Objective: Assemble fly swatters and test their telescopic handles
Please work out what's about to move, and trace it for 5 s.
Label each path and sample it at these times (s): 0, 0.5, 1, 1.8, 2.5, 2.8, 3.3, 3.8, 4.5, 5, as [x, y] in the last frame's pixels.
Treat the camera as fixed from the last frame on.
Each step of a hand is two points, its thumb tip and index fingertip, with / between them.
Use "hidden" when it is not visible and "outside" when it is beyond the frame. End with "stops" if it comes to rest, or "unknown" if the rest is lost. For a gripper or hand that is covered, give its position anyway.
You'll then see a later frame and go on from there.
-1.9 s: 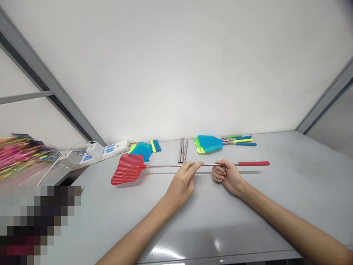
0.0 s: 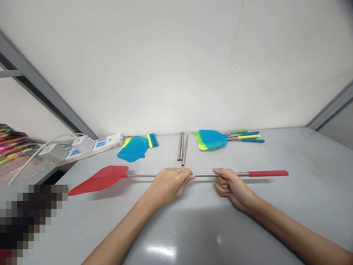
red telescopic fly swatter: [182, 175] [185, 174] [184, 173] [185, 170] [184, 168] [171, 176] [168, 180] [169, 178] [169, 173] [165, 171]
left hand: [192, 177]/[186, 181] [189, 175]/[184, 181] [188, 175]/[183, 180] [179, 171]/[175, 176] [177, 171]/[171, 176] [189, 176]/[181, 180] [199, 181]/[190, 185] [198, 180]/[184, 184] [186, 175]/[174, 181] [178, 173]/[166, 179]
right hand: [214, 170]/[231, 181] [216, 168]/[233, 180] [218, 167]/[235, 179] [226, 163]/[243, 173] [230, 160]/[246, 171] [221, 165]/[237, 180] [213, 170]/[229, 188] [215, 172]/[233, 185] [221, 169]/[239, 180] [224, 167]/[240, 177]

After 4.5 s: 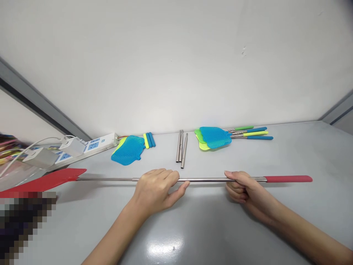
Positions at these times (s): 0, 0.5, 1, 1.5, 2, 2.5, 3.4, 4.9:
red telescopic fly swatter: [164, 180] [159, 177] [158, 178] [164, 177] [162, 175] [170, 172] [168, 173] [158, 175]
left hand: [184, 181]/[170, 188] [175, 178]/[161, 186] [173, 179]/[159, 186] [176, 178]/[162, 185] [173, 175]/[163, 182] [173, 174]/[174, 173] [183, 175]/[180, 174] [173, 174]/[159, 184]
right hand: [226, 173]/[247, 186] [228, 170]/[249, 182] [228, 169]/[249, 182] [229, 166]/[249, 180] [240, 156]/[249, 172] [237, 161]/[253, 176] [233, 163]/[248, 181] [242, 164]/[259, 180]

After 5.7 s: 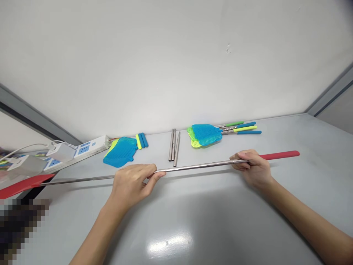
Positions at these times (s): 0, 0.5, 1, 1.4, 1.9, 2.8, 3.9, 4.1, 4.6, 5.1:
red telescopic fly swatter: [149, 172] [150, 170] [151, 170] [155, 174] [159, 173] [133, 174] [138, 173] [139, 174] [158, 173] [173, 177]
left hand: [160, 171]/[147, 182] [153, 169]/[140, 180] [163, 171]/[153, 176] [183, 173]/[178, 172] [187, 172]/[181, 174] [183, 171]/[183, 168] [180, 170]/[171, 176] [180, 171]/[173, 176] [185, 174]/[180, 174] [190, 178]/[188, 174]
right hand: [239, 154]/[253, 167] [244, 151]/[257, 164] [247, 147]/[256, 165] [250, 149]/[256, 170] [248, 147]/[253, 168] [230, 151]/[238, 168] [239, 148]/[250, 165] [241, 148]/[252, 165] [242, 151]/[248, 169] [221, 166]/[233, 185]

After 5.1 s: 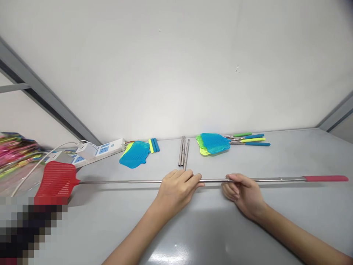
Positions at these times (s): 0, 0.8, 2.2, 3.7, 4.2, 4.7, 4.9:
red telescopic fly swatter: [185, 181] [221, 184] [251, 189] [250, 197] [260, 181] [264, 179] [264, 179]
left hand: [201, 183]/[198, 180] [195, 186]/[206, 179] [194, 192]/[191, 193] [201, 200]/[198, 202] [179, 176]/[183, 166] [170, 166]/[161, 157] [170, 169]/[162, 162]
right hand: [229, 175]/[241, 193] [221, 176]/[223, 192] [218, 183]/[217, 204] [216, 190]/[225, 216] [232, 175]/[243, 194] [231, 173]/[238, 192] [228, 173]/[233, 194]

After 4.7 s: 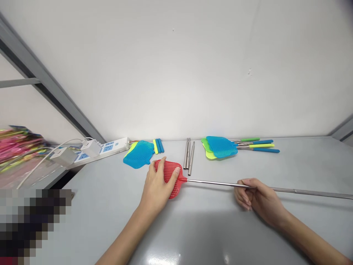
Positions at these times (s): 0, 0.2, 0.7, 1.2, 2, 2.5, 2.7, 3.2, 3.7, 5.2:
red telescopic fly swatter: [280, 190] [280, 189] [281, 192] [280, 194] [283, 190] [285, 191] [283, 187] [282, 184] [280, 181] [289, 181]
left hand: [176, 169]/[167, 158] [177, 172]/[168, 164] [177, 175]/[170, 171] [182, 182]/[173, 173] [194, 188]/[179, 170] [196, 189]/[178, 171] [198, 193]/[184, 174] [193, 194]/[188, 177] [191, 196]/[187, 177] [198, 205]/[195, 176]
right hand: [241, 181]/[250, 202] [238, 180]/[244, 204] [236, 183]/[242, 207] [235, 185]/[239, 211] [232, 181]/[238, 206] [229, 182]/[240, 205] [230, 183]/[240, 204] [234, 177]/[245, 198] [253, 167]/[260, 186] [263, 166]/[263, 176]

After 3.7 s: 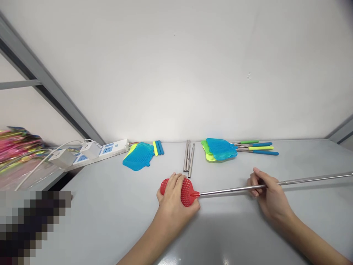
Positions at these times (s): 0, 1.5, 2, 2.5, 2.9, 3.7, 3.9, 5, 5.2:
red telescopic fly swatter: [280, 183] [288, 183] [289, 186] [288, 189] [289, 187] [295, 177] [297, 182] [292, 193] [295, 194]
left hand: [191, 198]/[187, 178] [198, 207]/[195, 177] [192, 216]/[195, 180] [191, 214]/[196, 180] [191, 210]/[196, 178] [183, 178]/[175, 164] [179, 172]/[173, 165] [185, 180]/[184, 179] [186, 181]/[184, 179]
right hand: [253, 169]/[260, 188] [263, 168]/[262, 177] [262, 171]/[262, 180] [252, 174]/[252, 186] [244, 174]/[242, 189] [241, 170]/[249, 187] [240, 171]/[249, 188] [237, 184]/[251, 210] [236, 185]/[251, 211]

